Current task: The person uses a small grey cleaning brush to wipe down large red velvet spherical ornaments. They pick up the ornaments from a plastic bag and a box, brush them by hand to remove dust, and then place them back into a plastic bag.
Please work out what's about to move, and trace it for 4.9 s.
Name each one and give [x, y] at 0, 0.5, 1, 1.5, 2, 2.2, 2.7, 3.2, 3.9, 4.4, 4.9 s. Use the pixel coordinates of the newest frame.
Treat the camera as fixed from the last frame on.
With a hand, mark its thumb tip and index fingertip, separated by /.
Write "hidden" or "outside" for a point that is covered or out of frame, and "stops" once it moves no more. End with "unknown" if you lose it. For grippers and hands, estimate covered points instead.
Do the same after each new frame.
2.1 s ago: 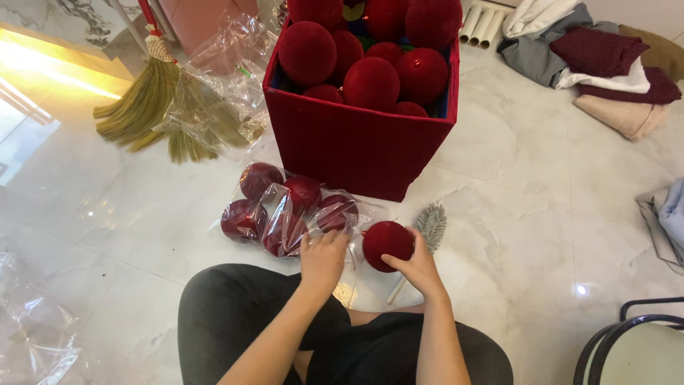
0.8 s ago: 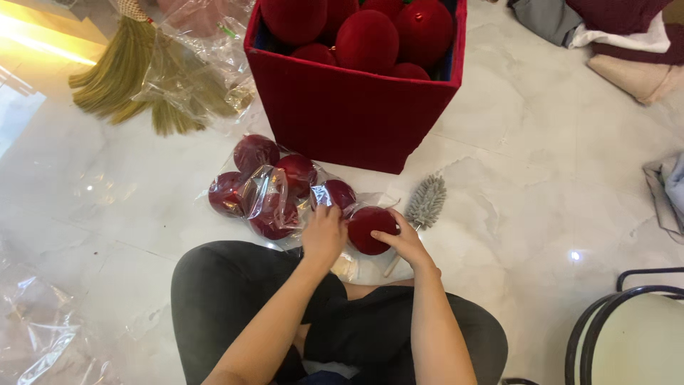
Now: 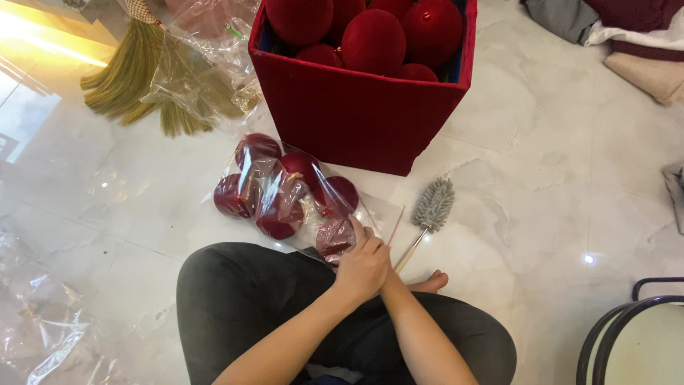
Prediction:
red velvet ball ornament: [336, 240] [317, 232] [307, 235] [319, 235] [307, 217] [305, 215] [277, 199] [330, 208] [321, 198] [325, 204] [321, 221]
clear plastic bag of red ornaments: [286, 197] [279, 188] [283, 189] [284, 189] [279, 181] [281, 184] [318, 185] [361, 217] [350, 218] [356, 221] [354, 237]
left hand: [385, 257]/[383, 253] [355, 264]/[352, 238] [353, 254]/[358, 246] [304, 254]/[327, 224] [321, 236]/[331, 211] [319, 237]/[328, 214] [260, 170]/[271, 161] [332, 177]/[347, 175] [257, 171]/[277, 174] [316, 195]/[306, 181] [306, 224]/[292, 185]
right hand: [351, 245]/[360, 217] [341, 248]/[345, 225] [328, 236]/[317, 221] [318, 256]/[322, 235] [326, 240]/[325, 221] [328, 224]/[331, 223] [458, 231]/[470, 194] [409, 234]/[415, 187] [444, 208]/[424, 214] [418, 254]/[434, 207] [457, 227]/[458, 224]

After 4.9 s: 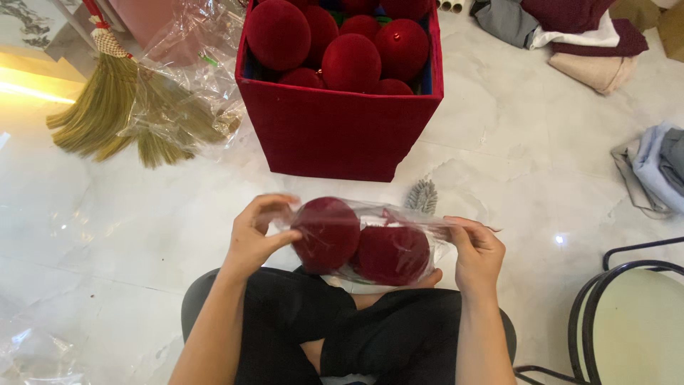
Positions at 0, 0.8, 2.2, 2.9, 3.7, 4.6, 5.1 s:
red velvet ball ornament: [325, 233] [310, 231] [325, 233] [327, 227] [327, 215] [329, 207] [333, 184]
clear plastic bag of red ornaments: [358, 244] [344, 244] [359, 241] [361, 234] [359, 225] [362, 214] [360, 199]
left hand: [311, 237]/[294, 202] [283, 223]/[287, 218] [315, 220]/[306, 193] [300, 194]/[300, 179] [297, 173]/[291, 152] [312, 204]/[311, 180] [317, 167]/[315, 150]
right hand: [450, 224]/[450, 220] [275, 248]/[278, 192] [437, 254]/[445, 213] [450, 222]/[452, 204] [437, 231]/[442, 194] [423, 220]/[414, 189] [418, 185]/[417, 173]

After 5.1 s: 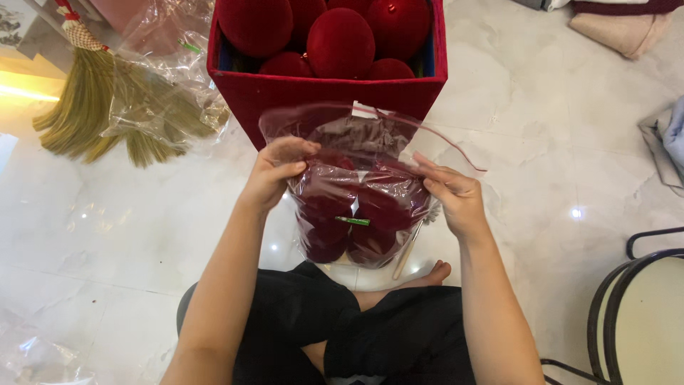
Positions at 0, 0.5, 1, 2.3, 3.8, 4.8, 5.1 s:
red velvet ball ornament: [325, 186] [312, 174] [311, 207] [322, 225] hidden [324, 241] [321, 237]
clear plastic bag of red ornaments: [356, 201] [352, 214] [295, 287] [301, 304] [299, 318] [313, 296] [308, 300]
left hand: [306, 168]/[303, 148] [289, 138]/[271, 134] [310, 170]/[310, 162] [312, 176]/[320, 177] [356, 243]/[360, 229] [338, 218]/[327, 212] [331, 222]/[325, 207]
right hand: [419, 183]/[419, 170] [436, 216]/[429, 204] [408, 235]/[408, 226] [346, 215]/[345, 213] [356, 276]/[374, 253] [378, 284]/[388, 263] [403, 271]/[397, 270]

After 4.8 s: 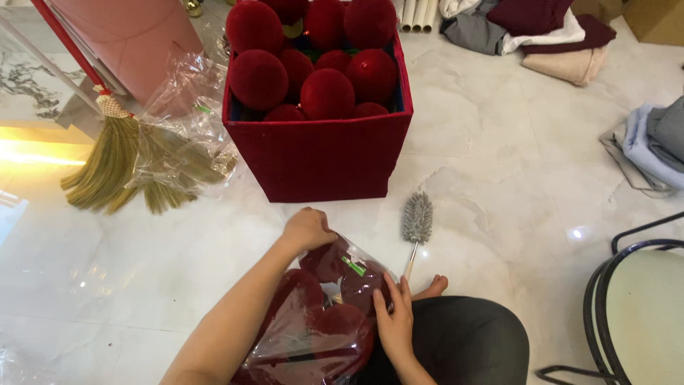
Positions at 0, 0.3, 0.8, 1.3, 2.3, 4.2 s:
red velvet ball ornament: [325, 258] [322, 255] [320, 255] [311, 258] outside [130, 211]
clear plastic bag of red ornaments: [318, 310] [314, 316] [308, 323] [301, 328] [51, 274] [136, 276]
left hand: [335, 235]/[325, 232] [330, 239]/[324, 228] [323, 230]/[315, 234] [308, 228]/[306, 247] outside [159, 200]/[159, 206]
right hand: [377, 293]/[385, 274] [399, 281]/[395, 281] [390, 278]/[391, 282] [381, 282]/[381, 277] [334, 336]/[330, 316] unknown

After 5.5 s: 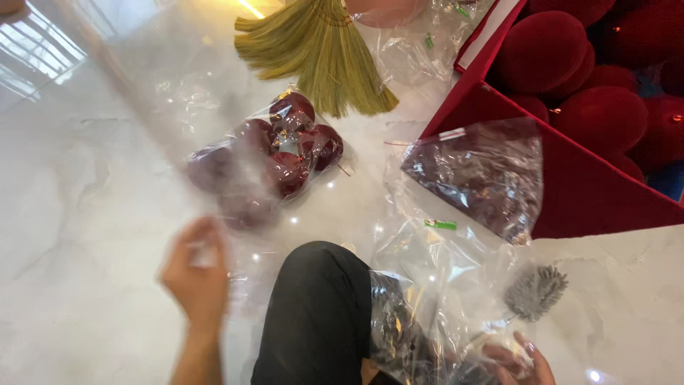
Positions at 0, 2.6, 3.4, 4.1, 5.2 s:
empty clear plastic bag with green label: hidden outside [672, 377] outside [660, 383]
empty clear plastic bag with green label: [422, 45] outside outside outside [445, 246]
left hand: [218, 237]/[214, 229] outside [623, 357]/[623, 340] outside [401, 200]/[400, 203]

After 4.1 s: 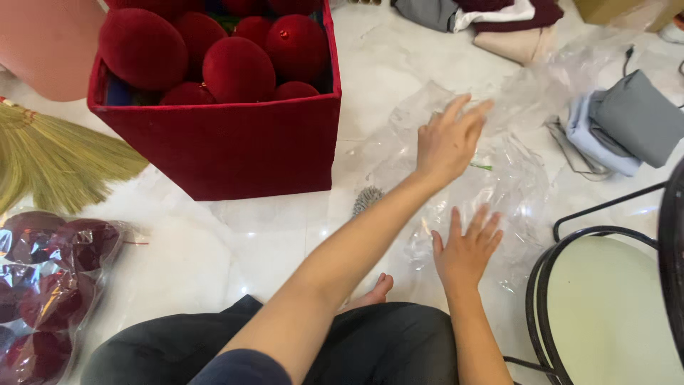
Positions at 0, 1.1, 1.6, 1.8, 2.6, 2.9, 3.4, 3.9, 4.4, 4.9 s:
small grey cleaning brush: [368, 202] [368, 202] [368, 202] [368, 202] [352, 220] [335, 227] [243, 253] [242, 281] [282, 262] [313, 213]
red velvet ball ornament: [238, 72] [238, 72] [238, 72] [238, 72] [238, 72] [238, 72] [238, 72] [238, 72] [242, 58] [216, 198]
empty clear plastic bag with green label: [486, 209] [470, 201] stops
empty clear plastic bag with green label: [545, 91] [260, 233] [282, 233] [269, 237] [247, 238] [235, 242] stops
left hand: [480, 121]/[489, 107] [145, 238]/[145, 241] [174, 246]/[160, 233] [160, 234]/[123, 224] [184, 303]/[185, 277] [229, 282]/[233, 270] [263, 228]/[264, 239] [287, 248]/[275, 224] [268, 79]/[227, 20] [173, 215]/[212, 182]
right hand: [436, 233]/[457, 211] [356, 243]/[359, 236] [373, 250]/[374, 246] [362, 258]/[368, 258] [352, 256]/[359, 256] [352, 272]/[356, 269] [303, 303]/[309, 290] [284, 234]/[292, 236] [312, 270]/[298, 271] [329, 230]/[336, 227]

